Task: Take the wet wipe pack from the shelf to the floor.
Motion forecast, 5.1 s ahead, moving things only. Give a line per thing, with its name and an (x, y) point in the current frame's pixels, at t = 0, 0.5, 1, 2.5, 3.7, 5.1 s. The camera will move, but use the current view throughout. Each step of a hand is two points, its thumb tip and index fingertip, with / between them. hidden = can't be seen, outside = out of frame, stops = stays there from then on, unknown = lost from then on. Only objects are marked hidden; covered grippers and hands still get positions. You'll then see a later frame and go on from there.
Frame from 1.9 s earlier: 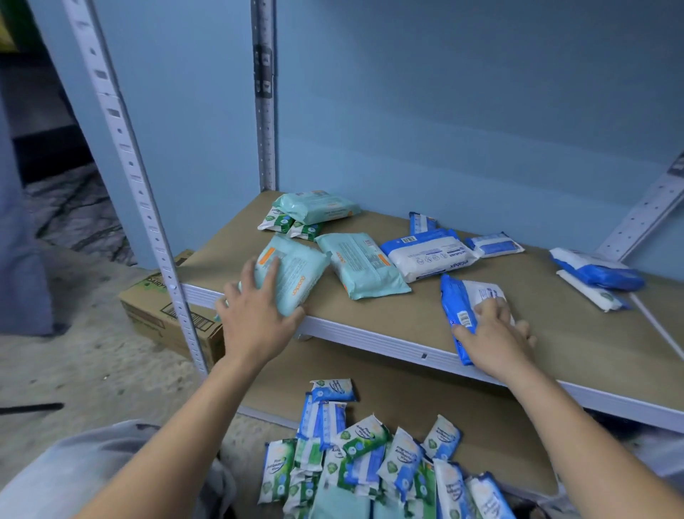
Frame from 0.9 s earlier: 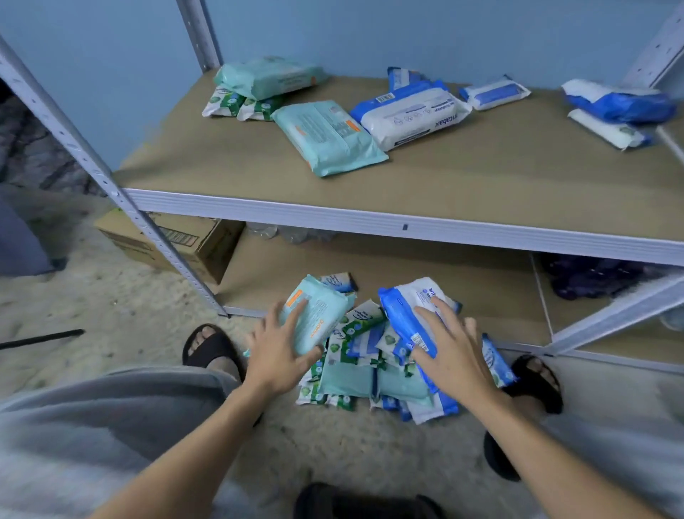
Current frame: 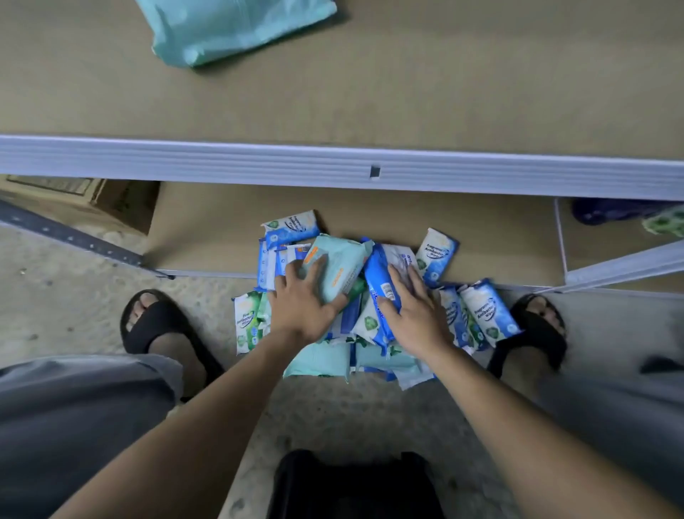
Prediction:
large teal wet wipe pack: (336, 268) (339, 290) (308, 268) stops
large blue and white wipe pack: (390, 280) (412, 299) stops
large teal wet wipe pack: (230, 24) (230, 24) (230, 24) outside (146, 11) (138, 67)
large blue and white wipe pack: outside outside outside outside outside (431, 60)
left hand: (345, 292)/(322, 254) (352, 321)/(322, 280) (344, 321)/(317, 285) (181, 37)/outside (19, 13)/outside (167, 113)/outside
right hand: (381, 298)/(392, 266) (395, 324)/(415, 292) (408, 315)/(423, 286) outside (545, 6)/(499, 3) (368, 106)/outside

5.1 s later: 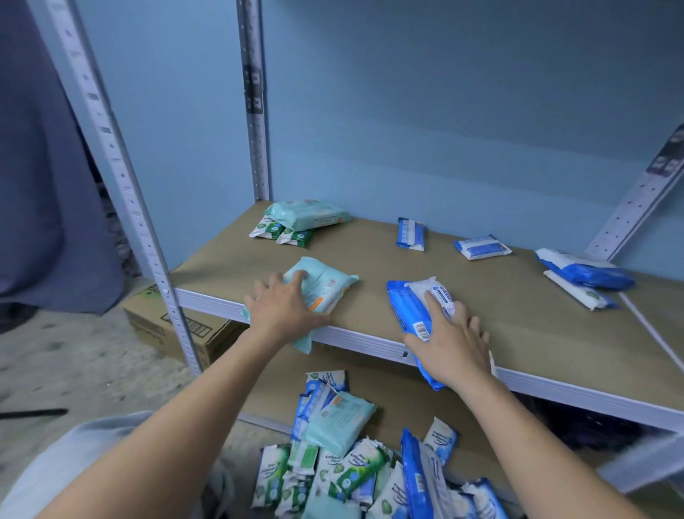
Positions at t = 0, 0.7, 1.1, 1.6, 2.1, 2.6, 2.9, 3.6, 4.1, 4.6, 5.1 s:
large teal wet wipe pack: (312, 294) (335, 357) (331, 426) (342, 435) stops
large blue and white wipe pack: (430, 321) (414, 395) (409, 442) (410, 459) (420, 468) (425, 463) stops
small blue and white wipe pack: (410, 234) (410, 234) (410, 234) (410, 234) (410, 234) (410, 234) (410, 234) (410, 234) (410, 234) (409, 231) (398, 242)
left hand: (329, 315)/(306, 273) (338, 413)/(322, 347) (333, 472)/(320, 415) (357, 470)/(335, 426) (360, 466)/(336, 420) (356, 464)/(334, 439) (357, 457)/(338, 431) (309, 321)/(299, 305) (295, 264)/(288, 250) (289, 237)/(282, 232) (285, 252)/(292, 238)
right hand: (406, 329)/(432, 290) (396, 440)/(419, 376) (392, 479)/(415, 425) (387, 463)/(414, 441) (392, 463)/(418, 445) (397, 464)/(416, 451) (384, 450)/(398, 436) (361, 320)/(373, 307) (384, 268)/(397, 260) (395, 242)/(407, 236) (396, 256)/(400, 255)

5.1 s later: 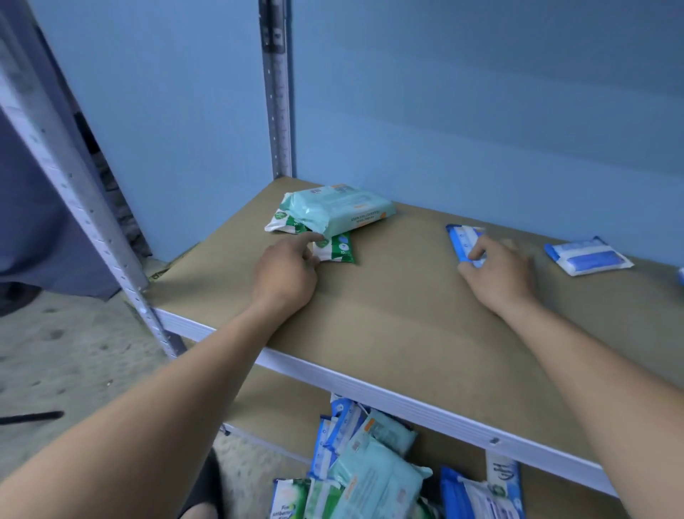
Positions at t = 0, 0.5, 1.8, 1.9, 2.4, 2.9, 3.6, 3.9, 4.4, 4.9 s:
small green and white wipe pack: (332, 247) (331, 285) (364, 339) (374, 356) (435, 445) (426, 518) outside outside stops
small blue and white wipe pack: (467, 244) (473, 302) (482, 369) (482, 385) (513, 506) outside outside outside stops
left hand: (312, 255)/(321, 235) (310, 309)/(333, 271) (383, 381)/(367, 324) (387, 405)/(379, 343) (455, 518)/(458, 463) outside outside outside outside (624, 404)/(613, 363)
right hand: (467, 267)/(473, 264) (478, 339)/(484, 331) (496, 399)/(515, 389) (495, 421)/(515, 405) outside/(544, 515) outside outside outside outside outside

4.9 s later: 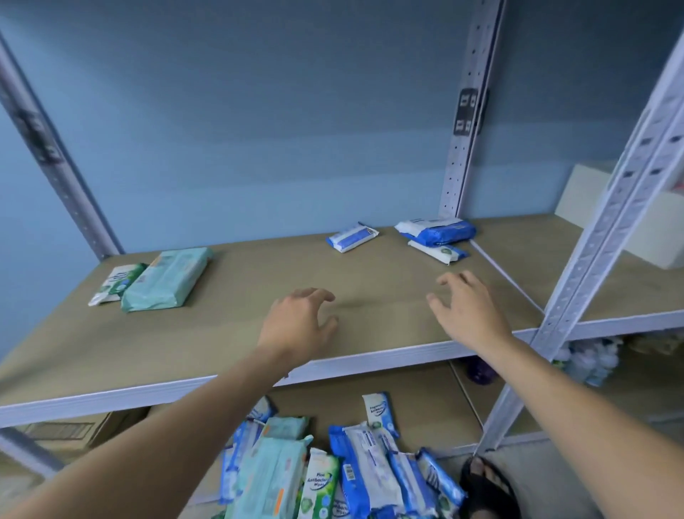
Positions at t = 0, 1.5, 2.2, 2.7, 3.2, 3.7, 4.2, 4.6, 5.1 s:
small blue and white wipe pack: (353, 238) (353, 248) (317, 304) (275, 373) (233, 496) outside stops
small white, green and blue wipe pack: (437, 251) (431, 252) (394, 300) (341, 378) (331, 465) (332, 473) stops
left hand: (334, 315)/(331, 296) (357, 256)/(339, 251) (319, 315)/(302, 297) (269, 409)/(256, 363) outside/(207, 490) outside outside outside/(215, 518) (227, 455)/(228, 437)
right hand: (432, 294)/(440, 284) (435, 259)/(446, 256) (400, 317)/(406, 294) (348, 414)/(342, 372) (335, 496)/(335, 463) (323, 491)/(327, 457) (326, 492)/(329, 462) (323, 501)/(332, 473) (309, 437)/(317, 411)

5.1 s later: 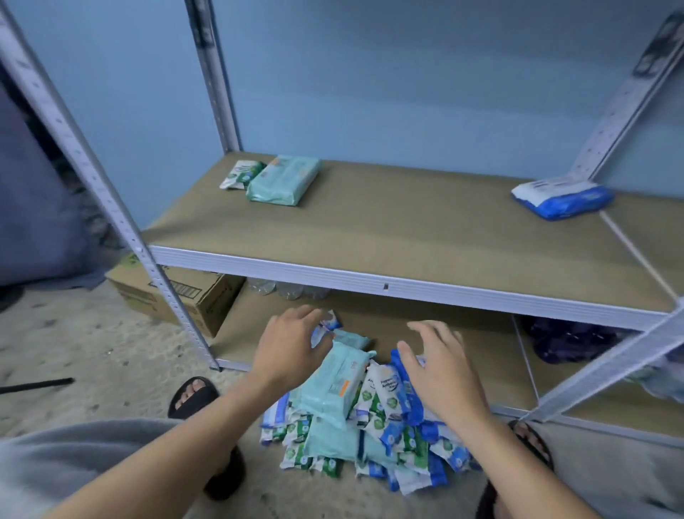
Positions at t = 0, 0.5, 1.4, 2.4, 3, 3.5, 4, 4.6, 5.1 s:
large teal wet wipe pack: (284, 179) (284, 179) (277, 181) (311, 204) (312, 209) (317, 221) (334, 277) (329, 364) (351, 355)
large blue and white wipe pack: (562, 198) (562, 198) (562, 198) (474, 228) (472, 228) (465, 244) (435, 299) (429, 378) (415, 374)
left hand: (329, 334)/(328, 321) (324, 239)/(319, 203) (296, 193)/(281, 176) (319, 220)/(317, 213) (347, 211)/(320, 182) (345, 225)/(325, 191) (349, 316)/(342, 260) (343, 388)/(333, 344) (373, 363)/(361, 335)
right hand: (403, 341)/(409, 323) (481, 249)/(490, 232) (549, 216)/(547, 216) (509, 261)/(508, 261) (443, 222)/(475, 204) (446, 243)/(466, 209) (423, 343)/(437, 283) (419, 405)/(426, 357) (397, 373)/(412, 354)

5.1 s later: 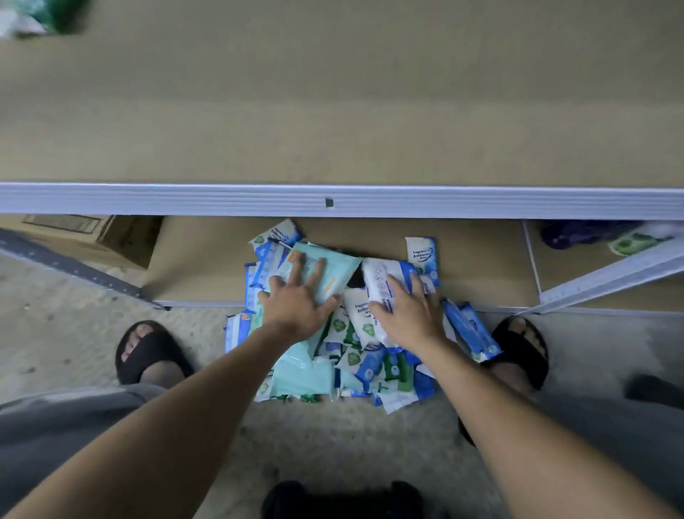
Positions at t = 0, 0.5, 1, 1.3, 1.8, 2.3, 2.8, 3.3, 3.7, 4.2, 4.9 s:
large blue and white wipe pack: (397, 291) (404, 309) (402, 311) (396, 307) stops
small green and white wipe pack: (37, 16) (37, 16) (37, 16) (37, 16) (37, 16) (37, 16) outside (48, 0) (63, 12) (136, 34) (370, 231)
left hand: (340, 294)/(322, 257) (338, 315)/(321, 274) (334, 315)/(315, 274) (311, 321)/(295, 284) (102, 199)/(90, 159) outside/(11, 131) (3, 145)/(10, 127) (9, 146)/(18, 133) (5, 147)/(19, 134) outside/(23, 135) (258, 105)/(240, 75)
right hand: (372, 301)/(390, 271) (375, 326)/(392, 292) (384, 328)/(399, 299) (373, 326)/(382, 304) (213, 224)/(224, 203) (60, 60)/(78, 46) outside (43, 24)/outside (58, 20)/outside (133, 47)/outside (379, 288)/(370, 247)

